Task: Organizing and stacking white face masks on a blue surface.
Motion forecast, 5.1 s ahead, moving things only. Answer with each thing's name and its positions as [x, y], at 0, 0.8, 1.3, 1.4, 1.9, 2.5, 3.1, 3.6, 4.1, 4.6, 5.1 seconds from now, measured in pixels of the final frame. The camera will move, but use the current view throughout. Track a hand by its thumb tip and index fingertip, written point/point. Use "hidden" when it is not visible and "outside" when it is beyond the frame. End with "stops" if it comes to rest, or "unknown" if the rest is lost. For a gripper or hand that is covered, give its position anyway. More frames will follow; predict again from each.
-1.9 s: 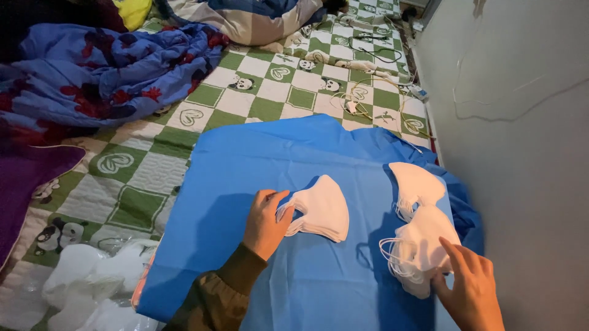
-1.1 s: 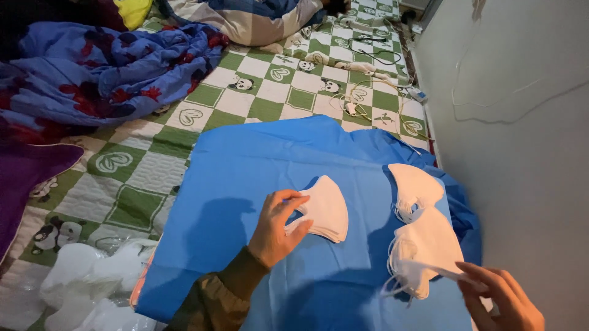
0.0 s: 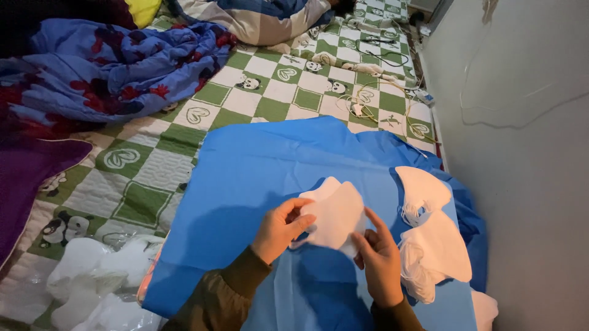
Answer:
white face mask: [335, 217] [327, 206] [331, 206] [331, 206] [331, 206] [331, 206] [331, 206] [331, 206] hidden hidden hidden
white face mask: [442, 243] [442, 243] [442, 243] [442, 243] [442, 243] [440, 242] [443, 243] [372, 235] [328, 205] stops
left hand: [311, 217]/[312, 207] [294, 210]/[296, 195] [297, 215]/[295, 197] [300, 213]/[295, 196] [301, 212]/[296, 195] [300, 212]/[297, 196] [300, 213]/[297, 195] [325, 245]/[322, 196] [293, 203]/[297, 190] [296, 211]/[295, 196] [296, 209]/[294, 193]
right hand: [356, 234]/[365, 208] [347, 217]/[350, 201] [353, 240]/[357, 219] [375, 255]/[376, 231] [453, 284]/[450, 249] [449, 268]/[467, 251] [460, 269]/[467, 257] [400, 252]/[398, 233] [357, 213]/[356, 197] [350, 216]/[344, 206] [372, 237]/[381, 212]

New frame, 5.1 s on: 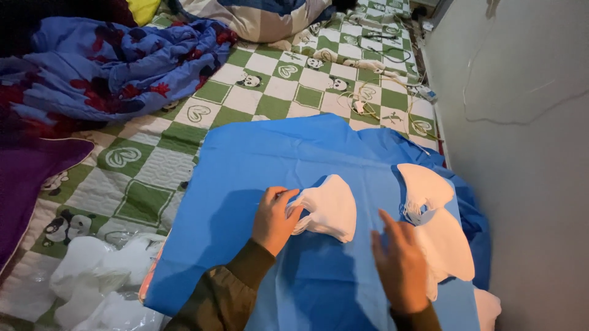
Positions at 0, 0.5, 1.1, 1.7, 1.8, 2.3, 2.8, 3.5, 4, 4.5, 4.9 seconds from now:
white face mask: [446, 243] [441, 237] [441, 237] [444, 237] [441, 238] [375, 233] [330, 202] stops
left hand: [299, 208]/[296, 192] [299, 206]/[297, 192] [298, 206]/[298, 191] [298, 206]/[298, 191] [300, 206]/[299, 191] [324, 241]/[323, 194] [296, 200]/[297, 185] [299, 208]/[300, 193] [295, 210]/[297, 194] [300, 206]/[297, 190] [300, 206]/[298, 191]
right hand: [375, 236]/[384, 211] [441, 248]/[471, 240] [439, 254]/[462, 240] [437, 250]/[461, 244] [450, 248]/[462, 262] [405, 248]/[396, 237] [352, 210]/[361, 188] [349, 209]/[347, 198] [349, 218]/[352, 203] [443, 249]/[468, 229] [442, 256]/[465, 240]

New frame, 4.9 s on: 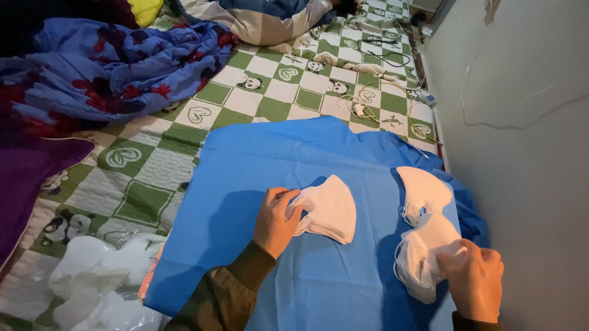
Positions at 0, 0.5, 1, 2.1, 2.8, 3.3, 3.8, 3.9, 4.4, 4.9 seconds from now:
white face mask: [436, 239] [438, 238] [435, 236] [332, 206] stops
right hand: [441, 258]/[464, 242] [443, 258]/[459, 246] [455, 259]/[444, 233] [360, 221]/[357, 207] [352, 217]/[350, 204] [356, 226]/[356, 208] [455, 260]/[477, 244] [452, 261]/[472, 247] [448, 264]/[468, 247] [450, 263]/[463, 253]

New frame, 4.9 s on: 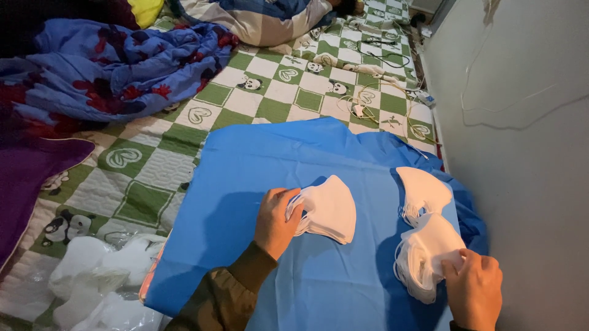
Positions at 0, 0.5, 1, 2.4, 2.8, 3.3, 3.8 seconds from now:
white face mask: [438, 243] [439, 241] [351, 217] [328, 205] stops
left hand: [300, 205]/[298, 190] [304, 207]/[302, 191] [323, 237]/[324, 214] [296, 210]/[300, 192] [298, 210]/[299, 191] [299, 206]/[297, 188] [298, 202]/[300, 189]
right hand: [449, 263]/[462, 254] [458, 268]/[457, 232] [379, 243]/[371, 225] [349, 217]/[347, 205] [371, 240]/[375, 218] [448, 267]/[470, 249] [445, 268]/[459, 251]

